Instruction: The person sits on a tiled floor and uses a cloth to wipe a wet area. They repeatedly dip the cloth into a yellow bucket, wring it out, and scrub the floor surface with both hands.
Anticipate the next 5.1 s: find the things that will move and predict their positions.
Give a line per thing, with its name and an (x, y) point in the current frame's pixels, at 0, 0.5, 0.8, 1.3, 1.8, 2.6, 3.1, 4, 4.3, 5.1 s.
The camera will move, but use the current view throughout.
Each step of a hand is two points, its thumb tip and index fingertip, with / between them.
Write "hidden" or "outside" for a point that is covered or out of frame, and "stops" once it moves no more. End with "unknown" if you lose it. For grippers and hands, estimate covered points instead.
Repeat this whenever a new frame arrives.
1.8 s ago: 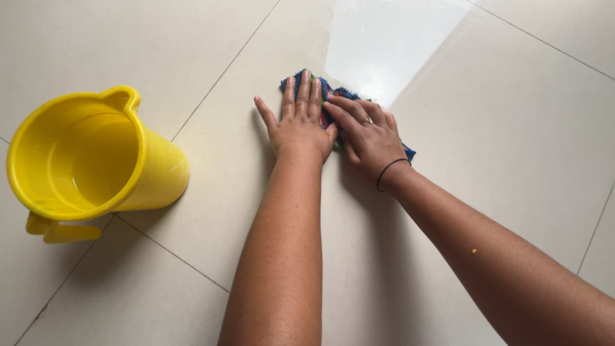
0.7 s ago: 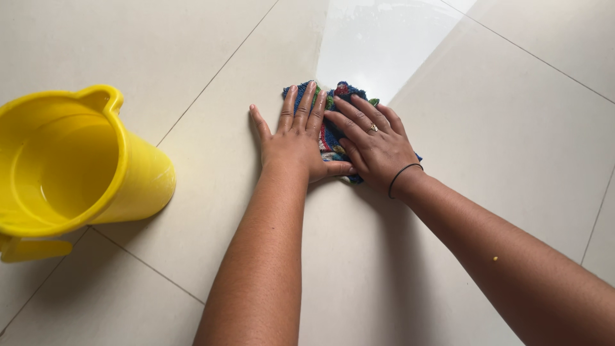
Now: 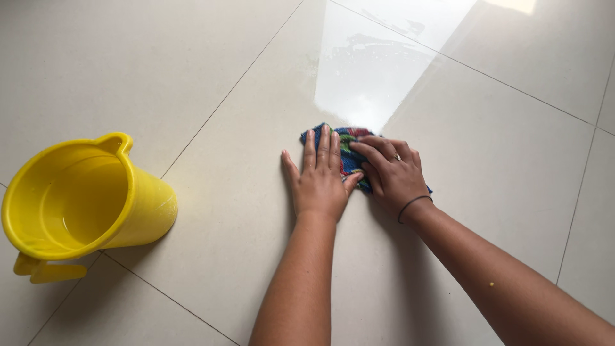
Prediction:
blue multicolored cloth: (352, 158) (388, 141) (379, 199) (394, 158) (371, 103) (370, 167) (361, 115) (393, 153) (390, 114) (380, 179)
left hand: (362, 173)/(336, 133) (349, 136)/(360, 130) (373, 162)/(362, 170) (376, 161)/(370, 125) (354, 102)/(352, 74) (346, 173)/(341, 135) (345, 121)/(334, 89) (387, 164)/(377, 127) (385, 124)/(373, 93) (373, 198)/(362, 162)
right hand: (366, 169)/(356, 147) (422, 131)/(408, 125) (401, 161)/(395, 157) (384, 158)/(380, 125) (362, 100)/(361, 73) (355, 178)/(351, 142) (352, 124)/(343, 94) (393, 166)/(392, 130) (392, 126)/(390, 96) (379, 195)/(380, 157)

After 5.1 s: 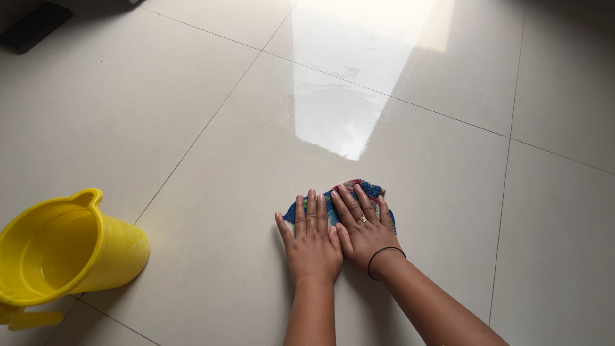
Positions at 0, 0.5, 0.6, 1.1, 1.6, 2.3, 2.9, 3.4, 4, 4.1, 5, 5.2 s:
blue multicolored cloth: (338, 211) (323, 177) (324, 159) (302, 128) (308, 191) (299, 153) (260, 154) (320, 202) (322, 160) (320, 148) (355, 220) (355, 203)
left hand: (334, 229)/(322, 198) (325, 186)/(311, 158) (329, 167)/(314, 139) (284, 128)/(267, 107) (296, 195)/(288, 168) (292, 158)/(290, 139) (258, 163)/(237, 141) (322, 215)/(302, 185) (325, 177)/(311, 154) (320, 162)/(308, 141) (341, 225)/(339, 207) (334, 195)/(337, 186)
right hand: (339, 226)/(335, 192) (327, 188)/(321, 161) (333, 165)/(324, 146) (291, 120)/(294, 107) (301, 201)/(296, 171) (306, 173)/(297, 152) (267, 167)/(258, 142) (333, 221)/(326, 191) (329, 183)/(322, 155) (325, 168)/(322, 143) (350, 220)/(345, 214) (364, 195)/(359, 188)

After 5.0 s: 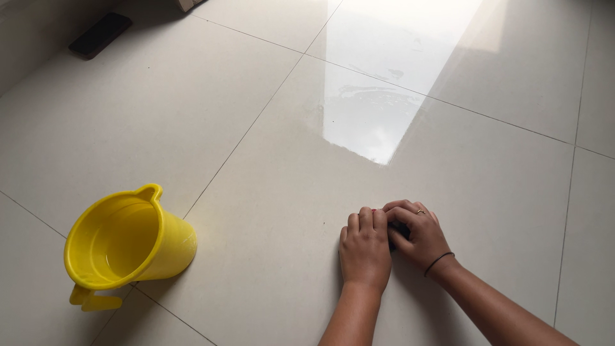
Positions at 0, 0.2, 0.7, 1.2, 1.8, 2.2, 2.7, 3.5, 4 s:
blue multicolored cloth: (394, 229) (395, 212) (382, 209) (388, 157) (347, 124) (349, 176) (350, 238) (353, 172) (391, 231)
left hand: (379, 233)/(377, 215) (372, 202)/(375, 193) (369, 211)/(364, 200) (365, 158)/(367, 143) (322, 129)/(319, 124) (316, 187)/(318, 175) (330, 255)/(332, 238) (331, 182)/(334, 168) (373, 236)/(371, 223)
right hand: (389, 229)/(384, 222) (405, 203)/(400, 196) (385, 221)/(372, 201) (376, 172)/(367, 148) (326, 131)/(319, 118) (342, 191)/(322, 177) (344, 259)/(344, 245) (345, 181)/(348, 172) (393, 236)/(391, 230)

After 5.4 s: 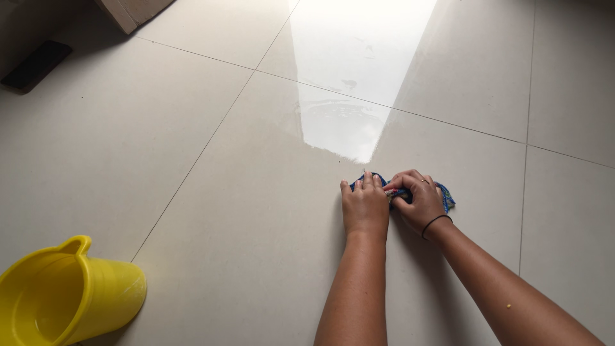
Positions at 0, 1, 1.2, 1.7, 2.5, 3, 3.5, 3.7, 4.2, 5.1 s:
blue multicolored cloth: (396, 193) (364, 144) (346, 157) (370, 232) (368, 165) (377, 206) (388, 238) (388, 207) (372, 148) (385, 225)
left hand: (374, 198)/(375, 175) (345, 142)/(347, 150) (319, 164)/(323, 160) (347, 237)/(350, 220) (347, 172)/(349, 166) (350, 212)/(356, 196) (361, 240)/(369, 221) (363, 208)/(368, 192) (350, 152)/(353, 146) (364, 231)/(363, 240)
right hand: (395, 200)/(388, 194) (363, 146)/(361, 140) (342, 159)/(339, 154) (370, 239)/(363, 231) (364, 170)/(362, 166) (373, 213)/(368, 209) (386, 245)/(381, 238) (387, 214)/(380, 208) (372, 154)/(367, 147) (383, 234)/(378, 225)

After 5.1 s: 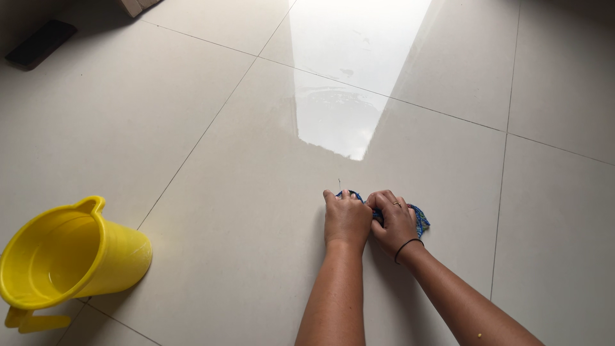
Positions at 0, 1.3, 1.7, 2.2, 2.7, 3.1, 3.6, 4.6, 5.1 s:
blue multicolored cloth: (377, 212) (388, 229) (385, 192) (379, 186) (378, 228) (378, 179) (376, 155) (385, 179) (385, 168)
left hand: (357, 218)/(355, 227) (364, 230)/(363, 239) (361, 193)/(362, 201) (359, 190)/(359, 189) (357, 232)/(358, 214) (358, 183)/(359, 169) (356, 160)/(357, 146) (365, 183)/(365, 169) (364, 172)/(366, 158)
right hand: (374, 221)/(370, 212) (386, 237)/(383, 226) (385, 199)/(379, 190) (381, 192)/(373, 184) (381, 234)/(374, 224) (379, 186)/(374, 177) (377, 162)/(370, 152) (385, 186)/(380, 177) (384, 174)/(379, 166)

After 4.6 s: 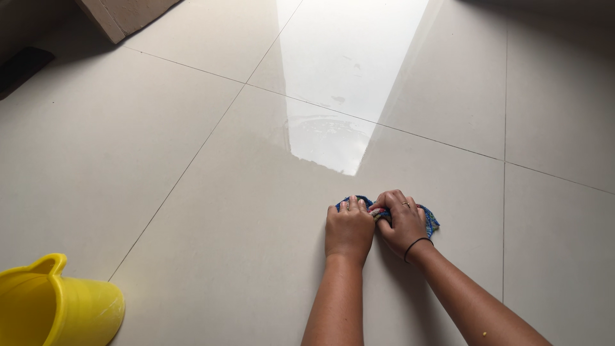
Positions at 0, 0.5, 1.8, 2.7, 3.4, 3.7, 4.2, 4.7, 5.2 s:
blue multicolored cloth: (381, 213) (380, 200) (420, 211) (432, 187) (363, 175) (346, 214) (364, 180) (351, 125) (290, 152)
left hand: (360, 217)/(360, 202) (359, 205)/(360, 189) (396, 212)/(399, 195) (409, 186)/(409, 174) (337, 175)/(340, 166) (321, 223)/(325, 205) (345, 183)/(344, 169) (328, 131)/(331, 135) (276, 149)/(269, 151)
right hand: (381, 220)/(376, 210) (380, 207)/(374, 198) (419, 218)/(415, 207) (431, 194)/(426, 185) (361, 182)/(355, 170) (349, 223)/(339, 212) (362, 183)/(358, 176) (351, 132)/(344, 123) (286, 162)/(281, 144)

